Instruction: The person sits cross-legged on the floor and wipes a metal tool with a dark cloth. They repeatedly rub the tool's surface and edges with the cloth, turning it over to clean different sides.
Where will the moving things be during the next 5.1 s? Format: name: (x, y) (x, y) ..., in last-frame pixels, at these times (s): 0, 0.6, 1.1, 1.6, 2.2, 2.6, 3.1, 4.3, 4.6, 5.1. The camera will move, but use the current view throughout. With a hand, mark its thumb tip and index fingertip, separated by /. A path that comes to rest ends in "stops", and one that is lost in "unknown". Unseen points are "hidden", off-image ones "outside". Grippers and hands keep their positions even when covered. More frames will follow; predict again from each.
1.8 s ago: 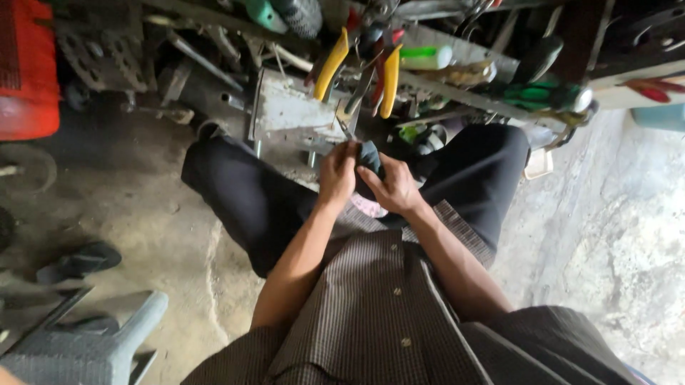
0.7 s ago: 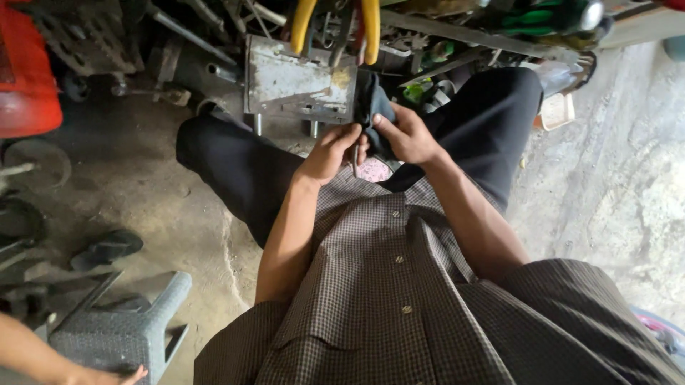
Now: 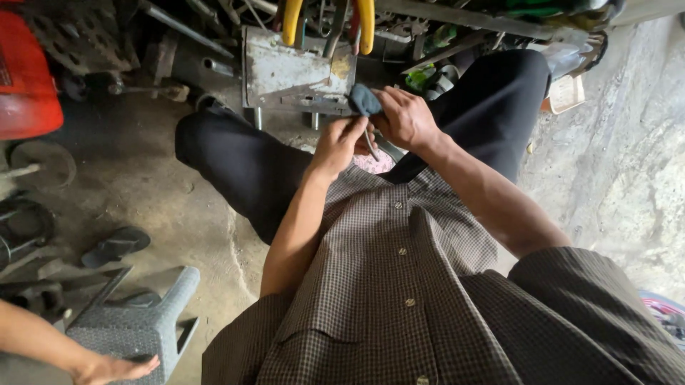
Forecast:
bare metal pliers: (370, 139) (390, 94) (357, 88) (347, 92) (343, 91) (357, 98) (375, 107) (333, 112) (322, 127) (298, 122)
dark cloth: (366, 103) (406, 128) (391, 118) (398, 119) (375, 126) (387, 81) (411, 73) (398, 36) (378, 60) (369, 95)
left hand: (363, 121)/(371, 132) (368, 111)/(375, 112) (348, 99)/(352, 97) (326, 88)/(346, 99) (331, 84)/(353, 74) (359, 105)/(375, 120) (359, 100)/(381, 120) (309, 125)/(337, 147) (297, 136)/(330, 156) (287, 116)/(312, 138)
right hand: (371, 118)/(373, 91) (406, 86)/(392, 121) (391, 104)/(381, 123) (395, 112)/(389, 129) (370, 123)/(367, 132) (362, 97)/(370, 78) (395, 78)/(397, 67) (400, 39)/(412, 26) (382, 59)/(393, 53) (381, 102)/(378, 85)

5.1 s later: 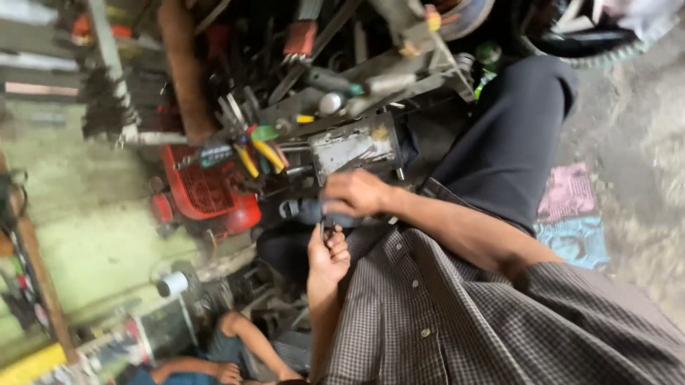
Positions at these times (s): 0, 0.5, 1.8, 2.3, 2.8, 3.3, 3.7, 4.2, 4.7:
bare metal pliers: (325, 225) (318, 216) hidden (373, 201) (367, 201) stops
dark cloth: (319, 211) (313, 181) (351, 193) (358, 169) (339, 190) (348, 205) (351, 196) (354, 196) (341, 209)
left hand: (319, 223)/(336, 231) (302, 221)/(330, 228) (364, 196)/(360, 194) (377, 202)/(354, 200) (381, 208)/(353, 199) (364, 206)/(363, 203) (349, 214)/(377, 218) (345, 215)/(376, 212) (346, 211)/(369, 200)
right hand: (326, 211)/(328, 199) (311, 187)/(317, 176) (339, 195)/(341, 185) (352, 168)/(358, 158) (343, 188)/(346, 174) (352, 207)/(349, 195) (352, 201)/(354, 190) (344, 185)/(348, 178) (343, 210)/(343, 197)

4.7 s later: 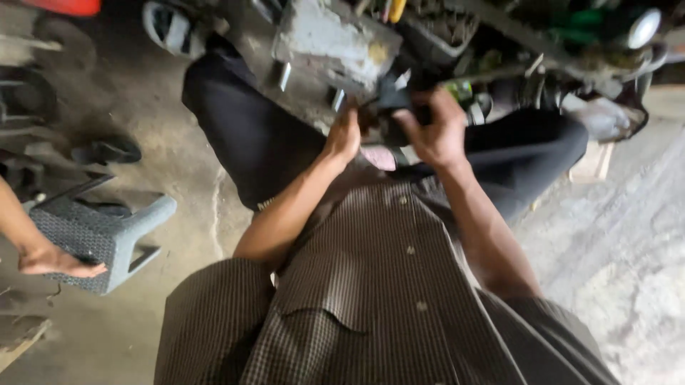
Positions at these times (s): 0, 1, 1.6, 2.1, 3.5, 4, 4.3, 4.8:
bare metal pliers: (369, 109) (380, 109) (381, 108) (400, 137) (390, 139) (393, 131) (389, 90) (369, 92)
dark cloth: (396, 109) (455, 106) (418, 100) (424, 109) (407, 133) (416, 133) (414, 117) (406, 116)
left hand: (351, 104)/(369, 112) (355, 108)/(366, 139) (367, 106)/(351, 125) (400, 138)/(383, 142) (379, 128)/(354, 151) (390, 127)/(379, 114) (384, 108)/(381, 102) (376, 99)/(378, 100)
right hand: (397, 113)/(414, 100) (473, 88)/(456, 97) (436, 85)/(424, 89) (433, 96)/(417, 102) (406, 115)/(403, 132) (415, 121)/(403, 136) (416, 105)/(403, 108) (404, 112)/(395, 107)

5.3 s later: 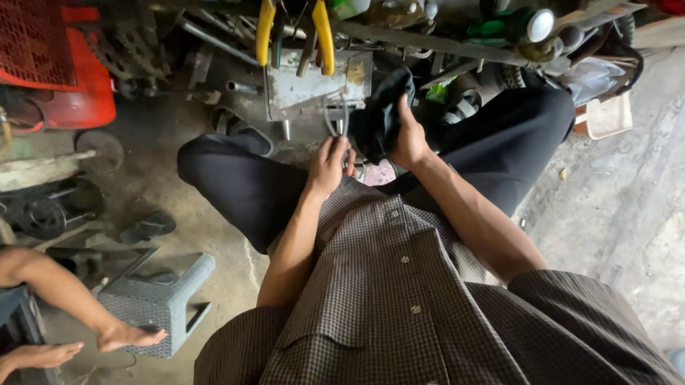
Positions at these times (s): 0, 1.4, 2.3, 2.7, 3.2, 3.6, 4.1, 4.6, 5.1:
bare metal pliers: (338, 126) (353, 145) (355, 150) (356, 152) (368, 158) (367, 151) (365, 143) stops
dark cloth: (382, 115) (413, 90) (356, 126) (368, 112) (371, 116) (378, 116) (370, 103) (365, 135) (374, 115)
left hand: (340, 137)/(348, 149) (349, 162)/(346, 176) (351, 149)/(350, 167) (357, 154)/(362, 174) (357, 154)/(367, 173) (369, 156)/(366, 156) (363, 154)/(370, 169) (355, 155)/(364, 183) (361, 155)/(368, 164)
right hand: (403, 96)/(370, 102) (405, 105)/(403, 101) (380, 100)/(355, 113) (396, 83)/(357, 93) (395, 76)/(364, 94) (411, 77)/(376, 102) (382, 82)/(370, 97) (388, 102)/(346, 114) (381, 102)/(368, 112)

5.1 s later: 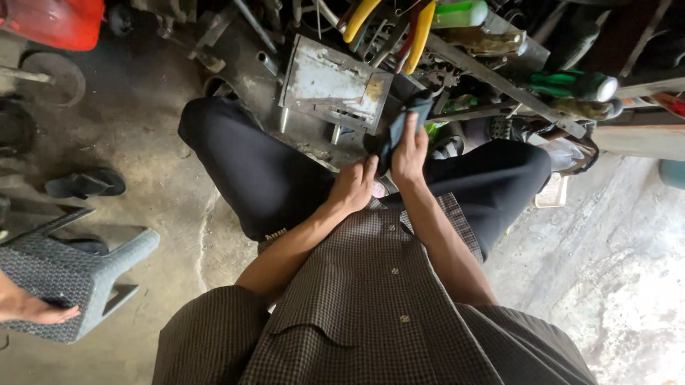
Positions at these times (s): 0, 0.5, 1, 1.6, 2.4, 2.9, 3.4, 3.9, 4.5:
bare metal pliers: (380, 149) (380, 149) (381, 147) (375, 155) (382, 142) (388, 132) (403, 129) (411, 129) hidden
dark cloth: (402, 126) (393, 133) (396, 125) (391, 140) (405, 122) (413, 107) (420, 127) (417, 121) (424, 115)
left hand: (375, 159)/(374, 171) (375, 161)/(365, 170) (372, 167)/(361, 176) (373, 167)/(366, 181) (367, 151)/(367, 172) (388, 162)/(373, 165) (409, 158)/(395, 169) (410, 161)/(403, 169) (394, 132)/(390, 137)
right hand: (415, 116)/(396, 121) (391, 127)/(384, 125) (395, 114)/(395, 114) (405, 117)/(385, 129) (410, 107)/(397, 113) (403, 110)/(408, 95) (440, 101)/(404, 123) (441, 106)/(410, 120) (445, 101)/(439, 86)

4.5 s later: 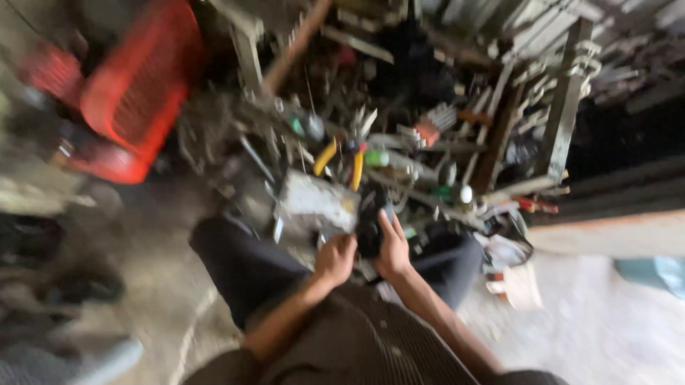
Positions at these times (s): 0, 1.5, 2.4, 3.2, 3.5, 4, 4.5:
dark cloth: (372, 222) (370, 231) (337, 252) (375, 261) (353, 274) (356, 269) (355, 260)
left hand: (353, 237)/(352, 242) (341, 254)/(333, 264) (332, 230)/(345, 237) (335, 268)/(341, 264) (324, 275)/(317, 276) (327, 276)/(326, 273) (331, 266)/(326, 272)
right hand: (384, 212)/(380, 203) (391, 216)/(366, 213) (350, 261)/(343, 243) (400, 232)/(385, 230) (382, 235)/(353, 249) (355, 255)/(346, 250) (367, 238)/(350, 245)

